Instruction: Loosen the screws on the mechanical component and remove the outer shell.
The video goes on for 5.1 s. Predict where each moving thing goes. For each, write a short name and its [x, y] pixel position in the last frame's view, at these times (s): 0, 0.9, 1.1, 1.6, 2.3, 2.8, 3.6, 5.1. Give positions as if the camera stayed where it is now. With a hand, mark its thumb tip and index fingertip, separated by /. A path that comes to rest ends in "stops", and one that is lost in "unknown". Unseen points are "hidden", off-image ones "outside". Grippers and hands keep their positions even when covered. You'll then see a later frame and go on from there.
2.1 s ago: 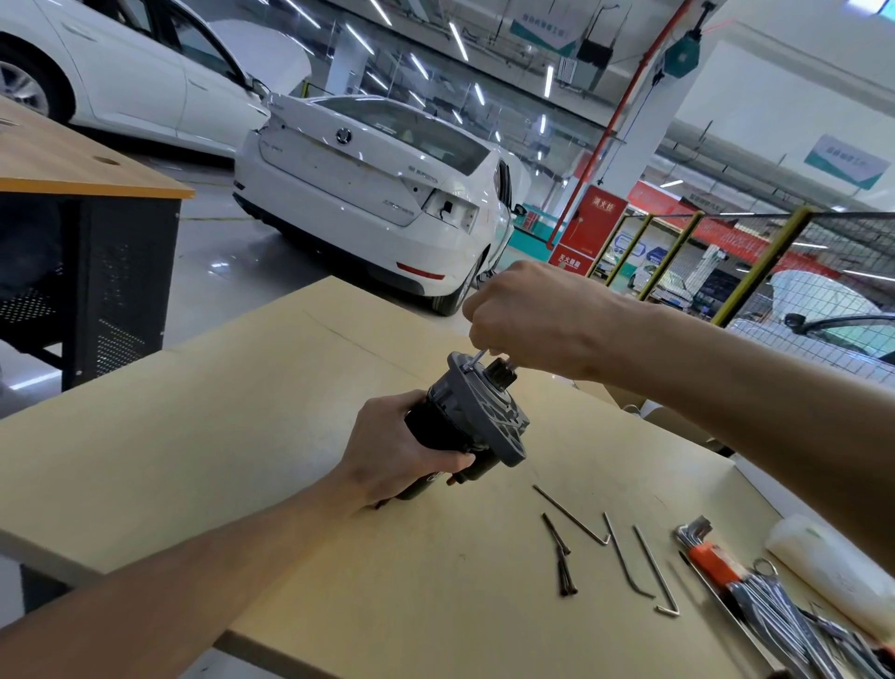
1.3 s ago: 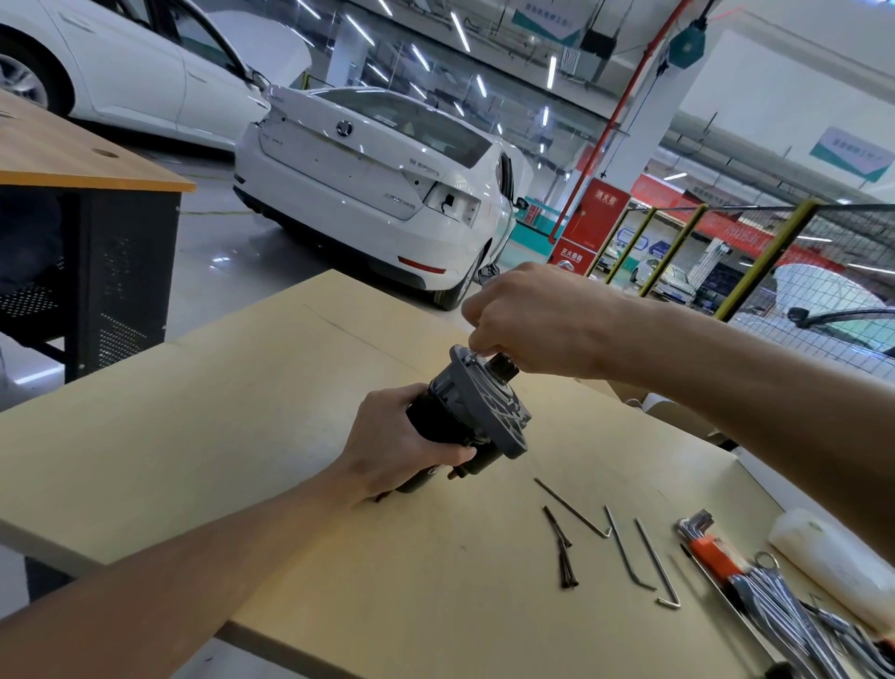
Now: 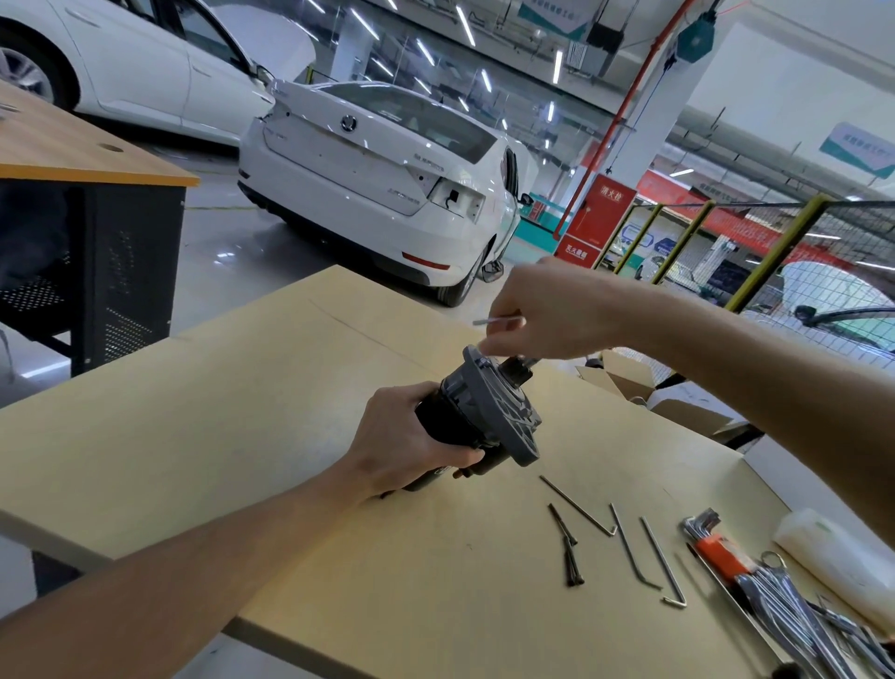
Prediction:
silver hex key: [496, 321] [487, 330] [492, 328] [500, 325] [501, 325] [498, 341] [517, 342] [505, 351]
right hand: [473, 336]/[501, 339] [465, 351]/[490, 357] [477, 355]/[495, 364] [481, 364]/[502, 374] [485, 364]/[496, 368] [501, 331]/[511, 342] [524, 330]/[524, 343] [543, 346]/[505, 327]

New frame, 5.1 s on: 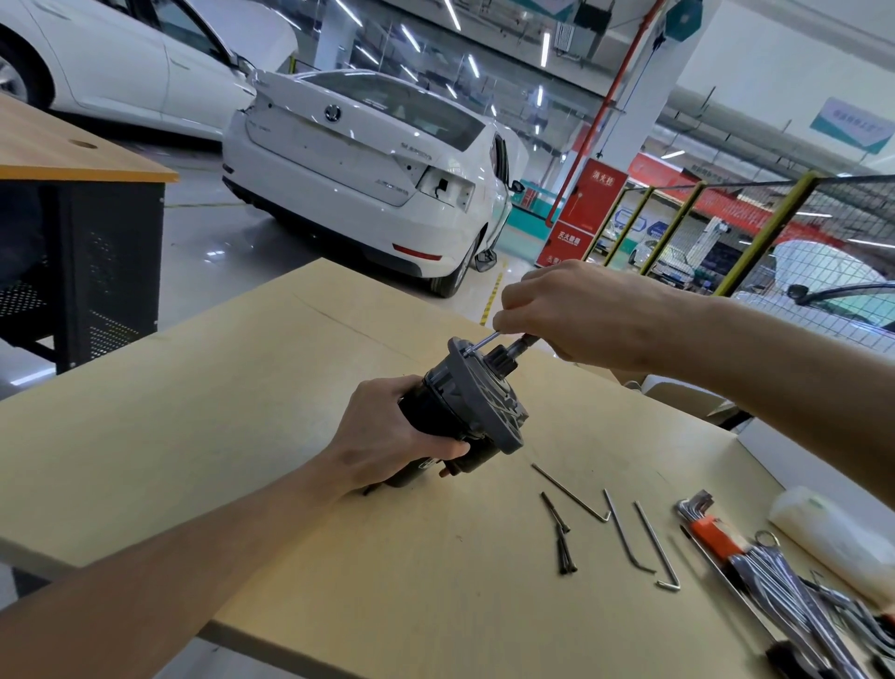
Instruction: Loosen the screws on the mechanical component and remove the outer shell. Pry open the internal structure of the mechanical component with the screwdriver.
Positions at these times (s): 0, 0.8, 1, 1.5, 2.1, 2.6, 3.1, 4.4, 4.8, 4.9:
black starter motor body: [431, 416] [434, 416] [435, 417] [436, 420] [439, 422] [436, 429] [428, 438] [426, 416] [438, 469] [450, 479]
gray metal end housing: [481, 393] [485, 397] [484, 398] [489, 406] [489, 411] [489, 444] [483, 458] [591, 473] stops
silver hex key: [489, 339] [522, 299] [490, 342] [477, 343] [575, 306] [575, 476] hidden hidden [551, 463] [547, 459]
long metal bolt: hidden hidden hidden hidden [553, 330] [567, 484] [559, 485] hidden hidden hidden
left hand: [468, 448]/[456, 409] [469, 450]/[453, 409] [466, 450]/[453, 410] [466, 453]/[454, 414] [464, 461]/[447, 426] [449, 468]/[450, 404] [427, 470]/[428, 411] [430, 460]/[442, 415] [462, 491]/[453, 433] [468, 496]/[466, 440]
right hand: [528, 332]/[489, 314] [515, 330]/[492, 329] [495, 322]/[491, 320] [478, 353]/[485, 355] [579, 328]/[580, 334] [576, 464]/[588, 478] [476, 455]/[467, 432] [459, 475]/[463, 431] [514, 416]/[505, 463] [503, 444]/[522, 489]

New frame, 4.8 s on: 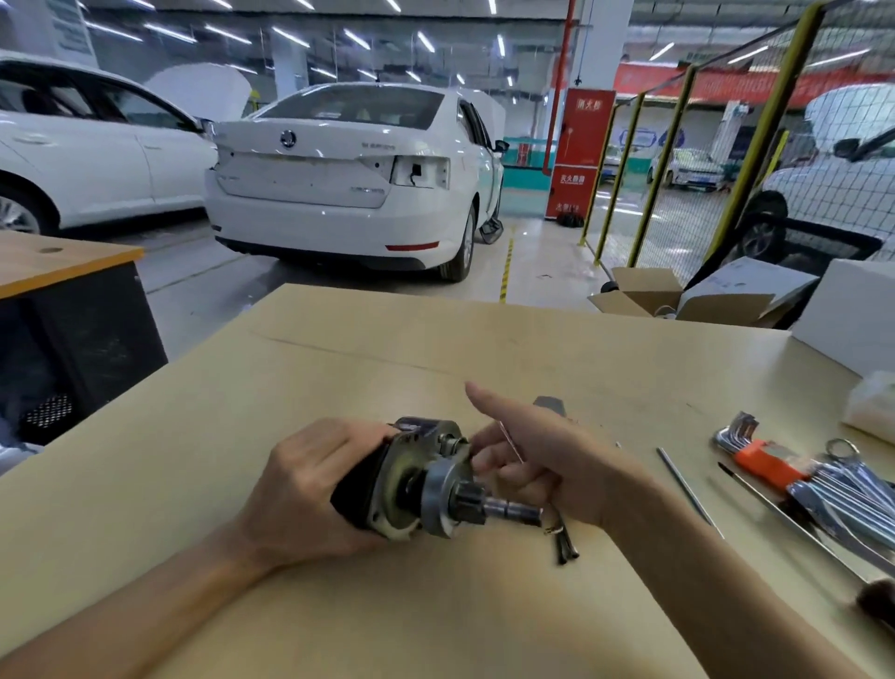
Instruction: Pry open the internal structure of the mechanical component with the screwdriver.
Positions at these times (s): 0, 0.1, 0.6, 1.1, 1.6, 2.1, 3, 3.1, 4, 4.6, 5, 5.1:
black starter motor body: [385, 483] [399, 491] [404, 471] [389, 467] [381, 453] [355, 437] [343, 439] [343, 440] [384, 471] [418, 492] [388, 506] [355, 517]
silver hex key: [512, 442] [509, 439] [497, 428] [467, 412] [450, 433] [431, 436] [410, 455] [408, 456] [609, 467] [634, 527] hidden hidden
red and black screwdriver: [850, 574] [850, 574] [850, 574] [850, 574] [850, 574] [850, 574] [850, 574] [850, 574] [850, 574] [866, 583] [686, 597] [643, 601]
left hand: [418, 501]/[396, 437] [427, 505]/[411, 442] [422, 496]/[407, 425] [456, 375]/[459, 381] [421, 343]/[427, 386] [364, 309]/[377, 351] [366, 312]/[377, 359] [365, 312]/[376, 359] [431, 367]/[430, 388] [467, 383]/[454, 421] [448, 403]/[402, 443] [428, 411]/[381, 446]
right hand: [451, 401]/[461, 455] [436, 438]/[474, 485] [443, 437]/[454, 454] [416, 426]/[432, 433] [434, 429]/[418, 465] [394, 444]/[451, 483] [365, 464]/[416, 520] [363, 455]/[407, 530] [587, 451]/[587, 437] outside [649, 600]/[654, 562] [627, 602]/[623, 565]

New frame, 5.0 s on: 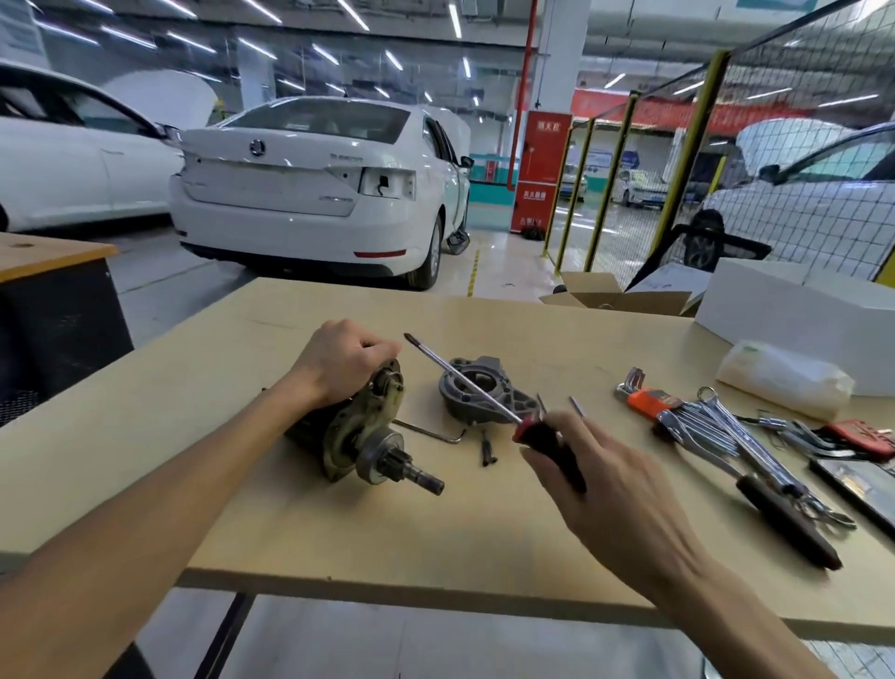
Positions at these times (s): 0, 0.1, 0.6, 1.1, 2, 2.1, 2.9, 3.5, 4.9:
black starter motor body: [347, 424] [321, 433] [309, 435] [306, 434] [307, 433] [306, 433] [307, 431] [308, 433] [299, 431]
red and black screwdriver: [531, 430] [501, 429] [450, 417] [458, 417] [458, 404] [458, 413] [460, 414] [455, 394] [458, 400]
left hand: [393, 347]/[358, 378] [377, 354]/[341, 380] [362, 350]/[335, 376] [362, 355]/[331, 380] [367, 362]/[328, 380] [367, 366]/[330, 384] [360, 363]/[334, 383] [347, 360]/[356, 365] [345, 374]/[347, 385]
right hand: [523, 454]/[529, 434] [506, 453]/[508, 437] [475, 444]/[472, 440] [479, 443]/[477, 441] [496, 387]/[488, 418] [479, 403]/[478, 451] [476, 396]/[493, 464] [518, 369]/[512, 416] [522, 383]/[505, 387]

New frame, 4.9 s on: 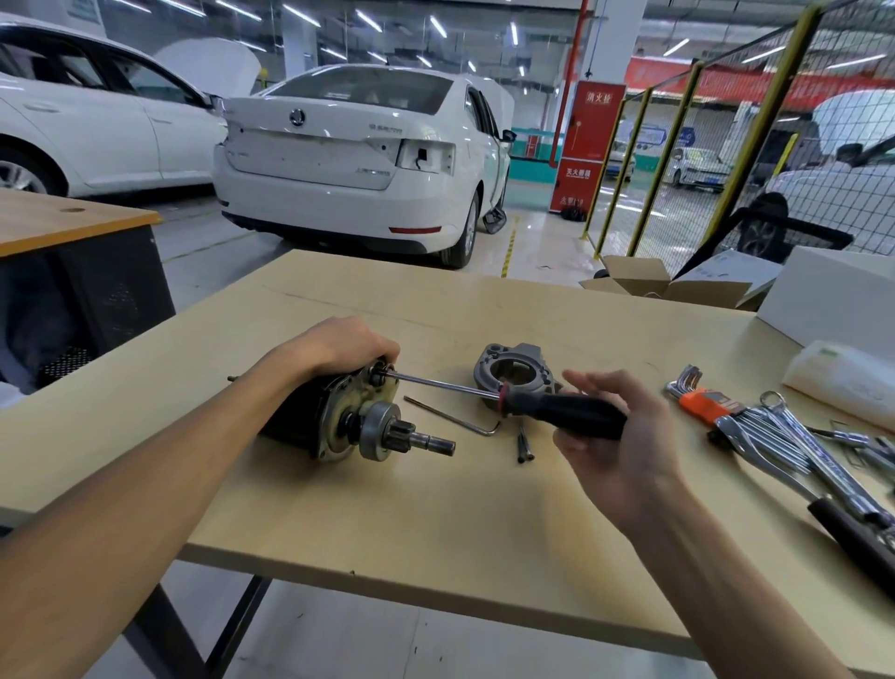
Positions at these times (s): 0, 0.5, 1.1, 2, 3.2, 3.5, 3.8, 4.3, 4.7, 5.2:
red and black screwdriver: [508, 399] [508, 404] [502, 414] [501, 415] [503, 407] [502, 402] [502, 409] [503, 408] [509, 415] [528, 415]
small dark screw: hidden hidden hidden hidden hidden hidden hidden [378, 379] [383, 383] [402, 379]
left hand: [380, 355]/[381, 366] [390, 372]/[370, 383] [384, 373]/[366, 384] [387, 372]/[370, 385] [388, 371]/[369, 384] [385, 371]/[368, 383] [389, 372]/[370, 387] [391, 365]/[366, 381] [400, 361]/[395, 381] [414, 368]/[418, 373]
right hand: [574, 379]/[553, 382] [557, 392]/[547, 410] [560, 393]/[537, 428] [572, 396]/[535, 417] [557, 406]/[547, 404] [555, 414]/[543, 386] [557, 411]/[547, 423] [551, 423]/[541, 417] [552, 416]/[546, 423] [573, 414]/[570, 426]

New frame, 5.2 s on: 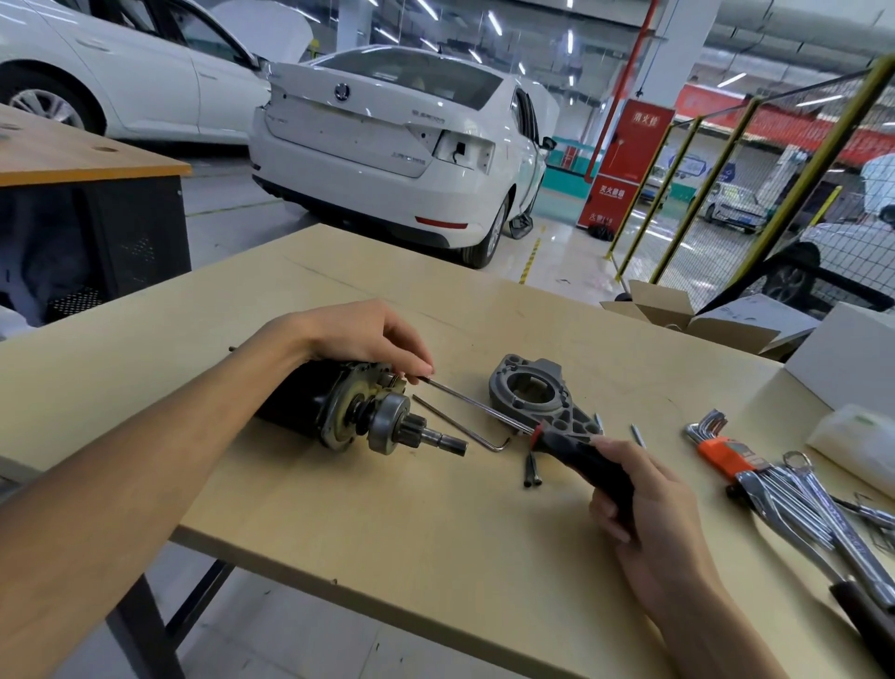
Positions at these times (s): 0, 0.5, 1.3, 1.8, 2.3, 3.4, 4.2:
black starter motor body: [329, 400] [329, 400] [336, 398] [339, 389] [315, 340] [309, 379] [344, 379]
red and black screwdriver: [543, 437] [588, 423] [580, 426] [574, 441] [564, 437] [535, 453] [495, 435]
small dark screw: [415, 377] [436, 390] [468, 410] stops
left hand: [429, 368]/[432, 373] [460, 390]/[465, 384] [354, 454]/[376, 353] [358, 448]/[372, 354] [374, 316]/[337, 334] [372, 309]/[367, 346] [393, 317]/[354, 324]
right hand: [592, 444]/[587, 457] [640, 441]/[643, 451] [637, 439]/[642, 451] [631, 446]/[632, 459] [615, 436]/[623, 450] [588, 446]/[586, 462] [547, 434]/[548, 450]

